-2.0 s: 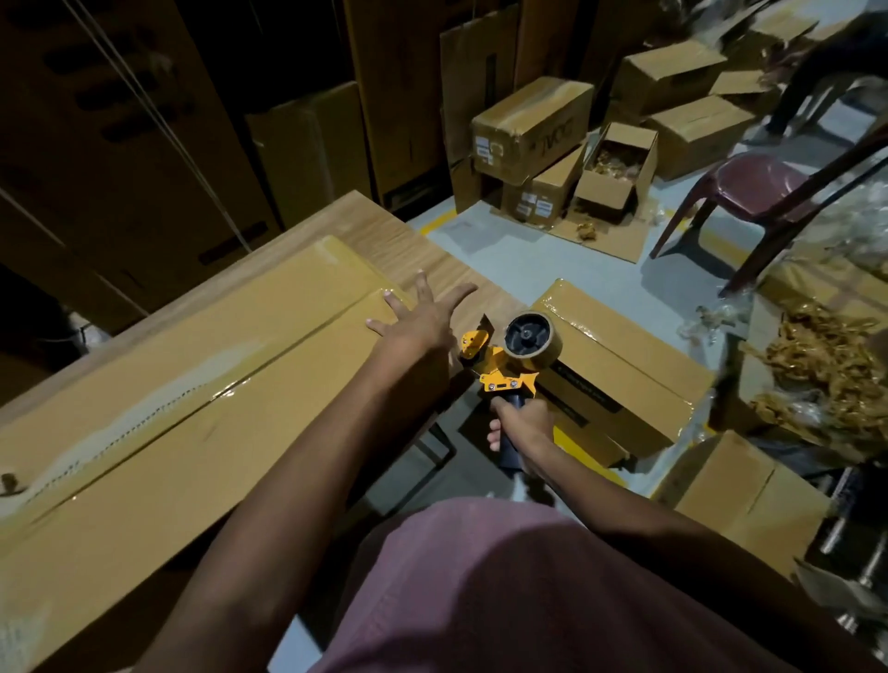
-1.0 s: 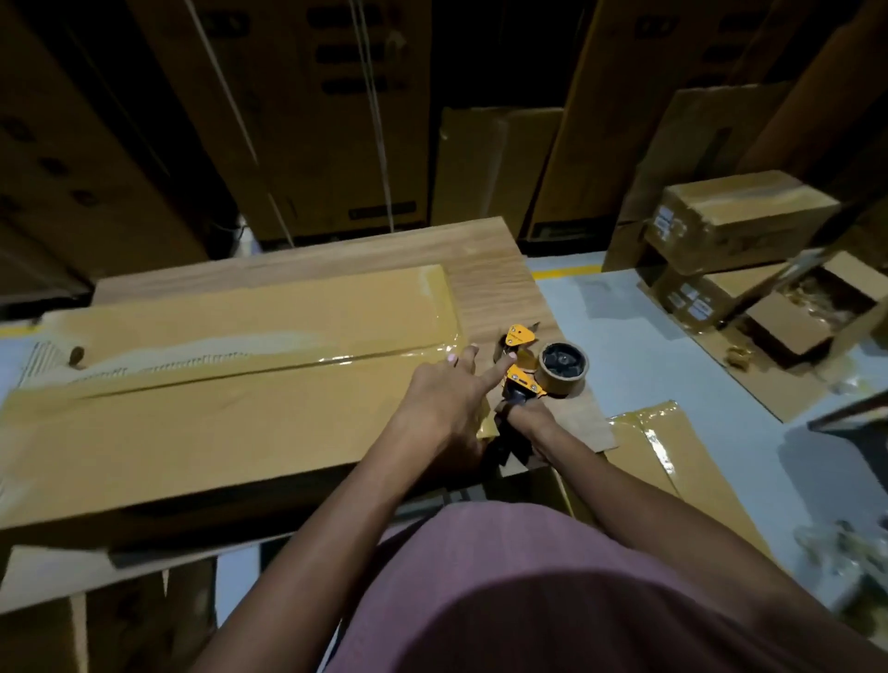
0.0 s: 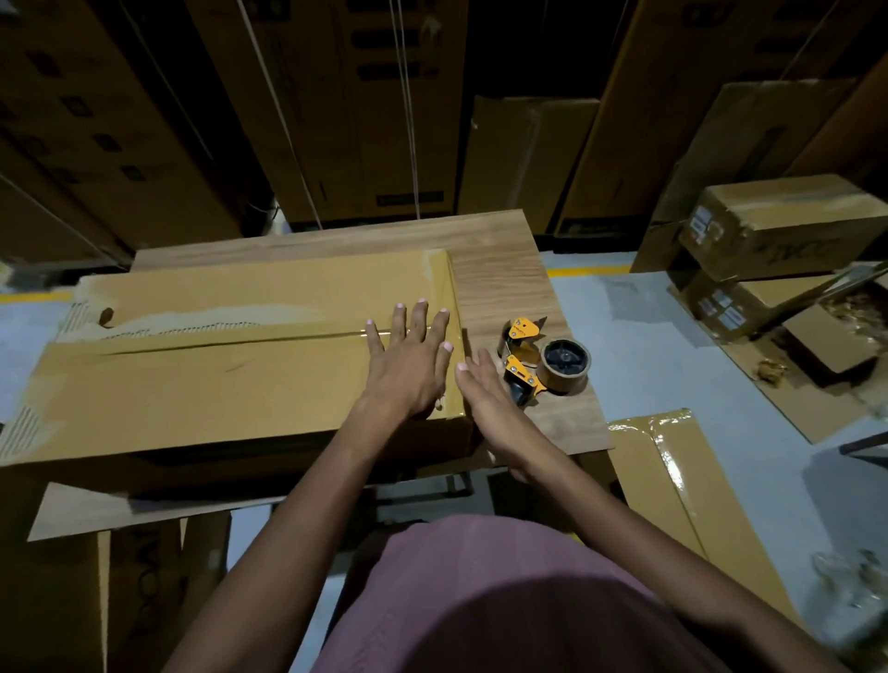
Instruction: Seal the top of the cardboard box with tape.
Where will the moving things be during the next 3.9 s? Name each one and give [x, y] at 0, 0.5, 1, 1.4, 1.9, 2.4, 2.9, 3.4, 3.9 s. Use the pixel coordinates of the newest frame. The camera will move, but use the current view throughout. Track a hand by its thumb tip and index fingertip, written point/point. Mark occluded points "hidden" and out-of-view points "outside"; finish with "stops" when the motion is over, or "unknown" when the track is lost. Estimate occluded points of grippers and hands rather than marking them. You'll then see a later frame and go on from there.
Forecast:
left hand: [445, 343]/[441, 305] [451, 348]/[436, 296] [435, 349]/[431, 286] [435, 356]/[421, 281] [437, 354]/[415, 284] [412, 320]/[411, 283] [412, 318]/[410, 282] [411, 315]/[407, 278] [411, 311]/[403, 274]
right hand: [458, 359]/[476, 341] [458, 305]/[494, 299] [448, 243]/[462, 241] [433, 255]/[448, 237] [446, 259]/[446, 282] [456, 331]/[467, 348] [461, 361]/[471, 376] [460, 360]/[459, 365] [471, 361]/[472, 390]

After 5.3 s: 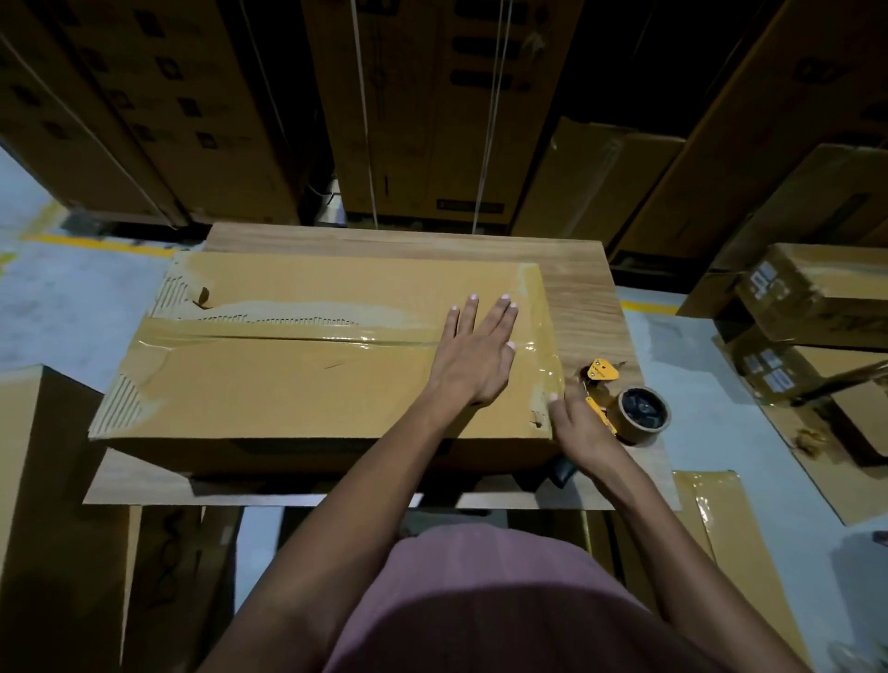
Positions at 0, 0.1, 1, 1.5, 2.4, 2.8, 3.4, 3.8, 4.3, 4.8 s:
long cardboard box: [340, 351] [340, 351] [358, 352] [352, 349] [355, 307] [361, 303] [368, 303] [407, 307] [437, 314] [398, 316]
left hand: [509, 341]/[508, 300] [510, 340]/[508, 301] [369, 354]/[338, 328] [228, 340]/[204, 319] [238, 327]/[174, 324] [338, 366]/[291, 394] [282, 304]/[246, 286] [382, 358]/[339, 365] [487, 287]/[468, 292] [506, 275]/[501, 265]
right hand: [549, 392]/[548, 383] [549, 401]/[549, 387] [473, 328]/[490, 275] [451, 294]/[472, 259] [425, 336]/[424, 305] [388, 340]/[406, 312] [381, 369]/[385, 335] [459, 295]/[452, 270] [417, 467]/[451, 387] [460, 427]/[451, 386]

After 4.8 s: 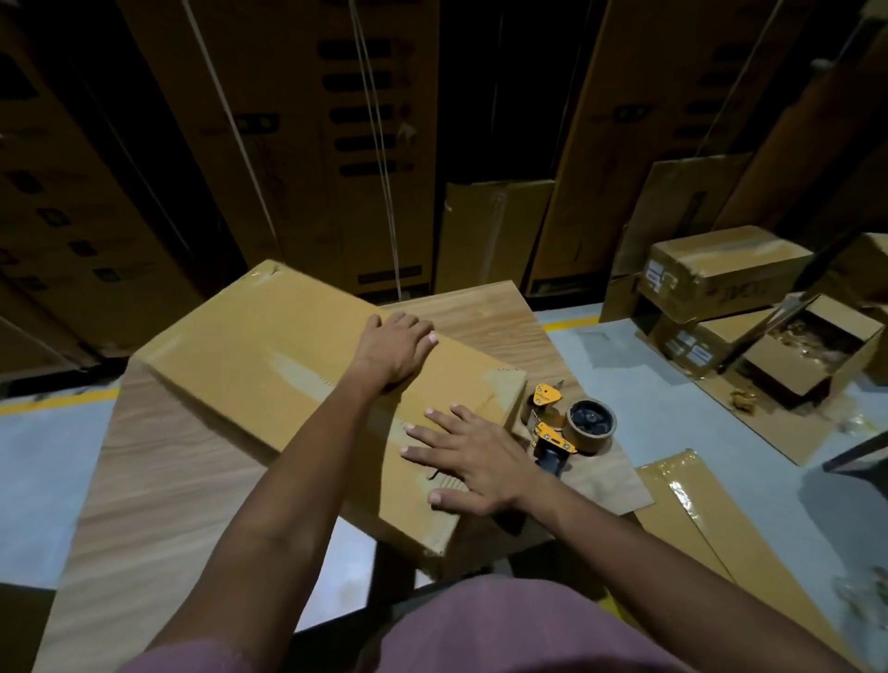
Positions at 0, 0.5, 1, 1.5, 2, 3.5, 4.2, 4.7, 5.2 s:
long cardboard box: [340, 402] [262, 449] [243, 476] [242, 513] [239, 509] [245, 502] stops
orange tape dispenser: [561, 427] [561, 427] [561, 427] [561, 427] [561, 427] [571, 428] [571, 347] [502, 341] [461, 365]
left hand: [432, 335]/[426, 326] [337, 350]/[331, 344] [328, 354]/[316, 351] [379, 411]/[330, 374] [343, 408]/[326, 374] [539, 408]/[541, 403] [430, 308]/[475, 361] [422, 325]/[431, 349] [358, 360]/[379, 354]
right hand: [426, 492]/[409, 454] [418, 444]/[401, 431] [441, 457]/[436, 438] [392, 415]/[392, 391] [363, 447]/[381, 401] [531, 459]/[531, 461] [564, 415]/[554, 400] [499, 422]/[500, 404] [461, 446]/[465, 429]

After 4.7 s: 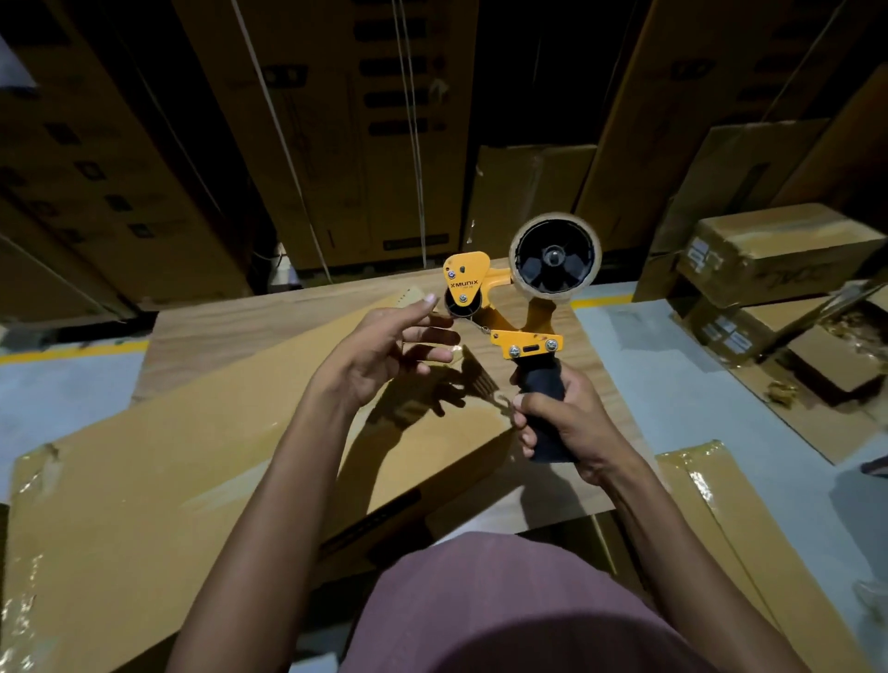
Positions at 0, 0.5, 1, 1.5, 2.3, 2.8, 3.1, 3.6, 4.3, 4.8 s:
orange tape dispenser: [523, 319] [486, 341] [484, 336] [485, 312] [455, 269] [457, 270] [456, 269] [469, 288] [475, 310] [466, 315]
left hand: [439, 297]/[448, 323] [370, 331]/[393, 326] [392, 334]/[399, 324] [405, 329]/[412, 326] [403, 284]/[411, 280] [402, 288]/[408, 281] [410, 283]/[414, 281] [422, 278]/[416, 299] [426, 295]/[420, 288] [420, 307]/[401, 288]
right hand: [514, 404]/[517, 386] [473, 426]/[478, 408] [476, 419]/[483, 403] [490, 390]/[494, 376] [458, 335]/[464, 328] [457, 336]/[465, 329] [463, 335]/[466, 325] [478, 353]/[485, 345] [491, 376]/[501, 362] [487, 386]/[497, 374]

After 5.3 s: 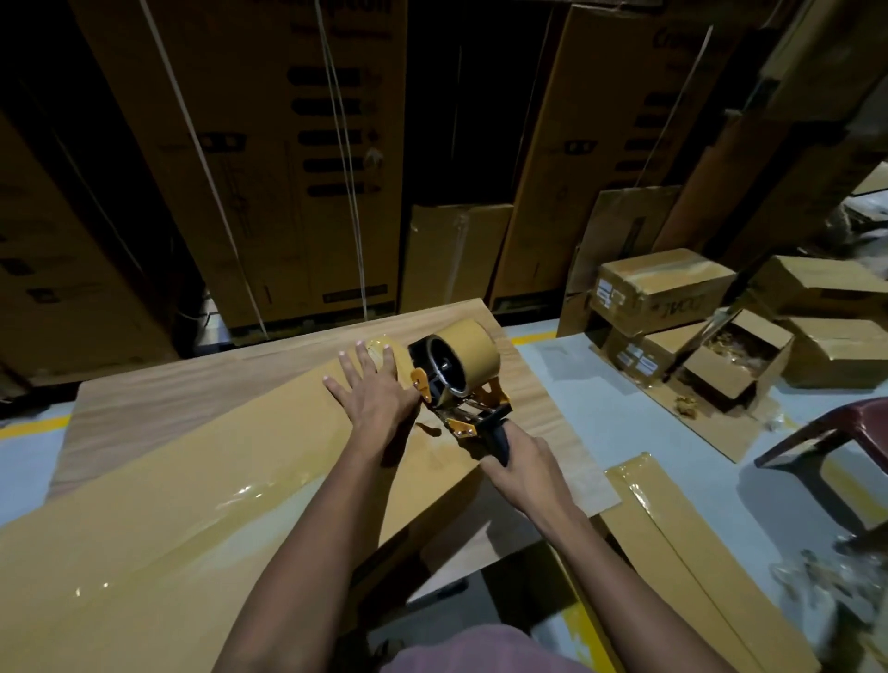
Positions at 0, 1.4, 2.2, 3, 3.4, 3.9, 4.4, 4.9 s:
orange tape dispenser: [462, 390] [509, 413] [525, 441] [536, 442] [562, 471] [562, 475] [566, 485] [561, 484]
left hand: [426, 381]/[384, 344] [448, 401]/[431, 382] [458, 422]/[448, 383] [466, 416]/[460, 409] [491, 426]/[467, 402] [504, 446]/[469, 397] [498, 447]/[490, 415] [499, 438]/[503, 450]
right hand: [489, 457]/[498, 450] [523, 483]/[526, 472] [539, 514]/[546, 506] [538, 511]/[539, 509] [560, 570]/[558, 552] [559, 573]/[558, 548] [566, 580]/[567, 562] [569, 578]/[569, 560]

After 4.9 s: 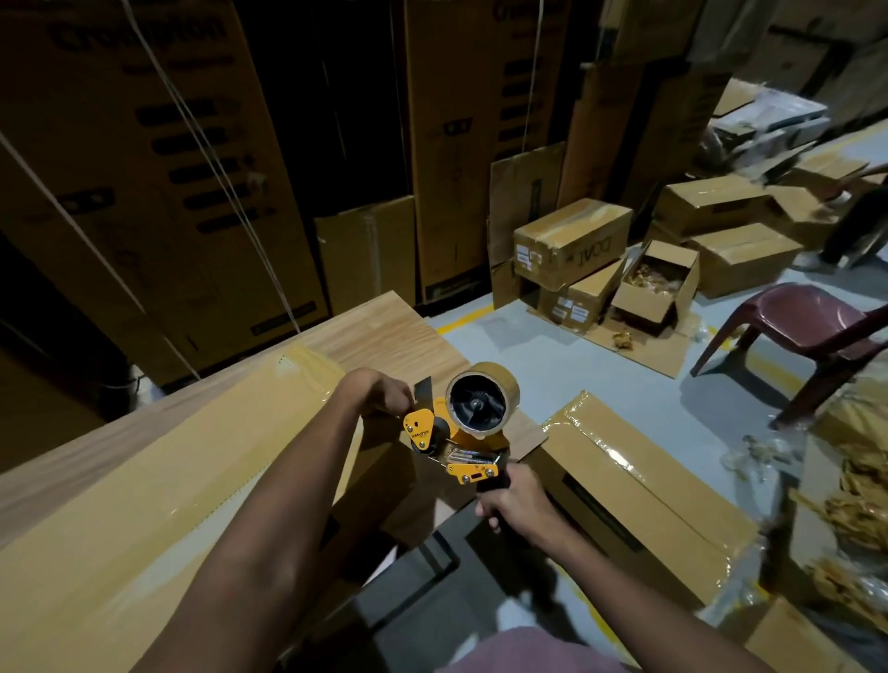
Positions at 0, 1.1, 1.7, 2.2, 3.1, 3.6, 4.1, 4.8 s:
orange tape dispenser: [465, 434] [465, 430] [459, 434] [456, 430] [505, 441] [476, 413] [465, 414] [462, 408]
left hand: [395, 409]/[404, 419] [407, 425]/[408, 430] [394, 422]/[402, 417] [398, 412]/[404, 391] [424, 440]/[429, 399] [436, 395]/[404, 358] [358, 396]/[329, 372] [356, 391]/[312, 353]
right hand: [486, 512]/[484, 497] [509, 503]/[505, 497] [504, 505]/[501, 503] [500, 492]/[498, 493] [502, 513]/[498, 510] [459, 453]/[463, 455] [435, 451]/[458, 453] [361, 389]/[359, 392]

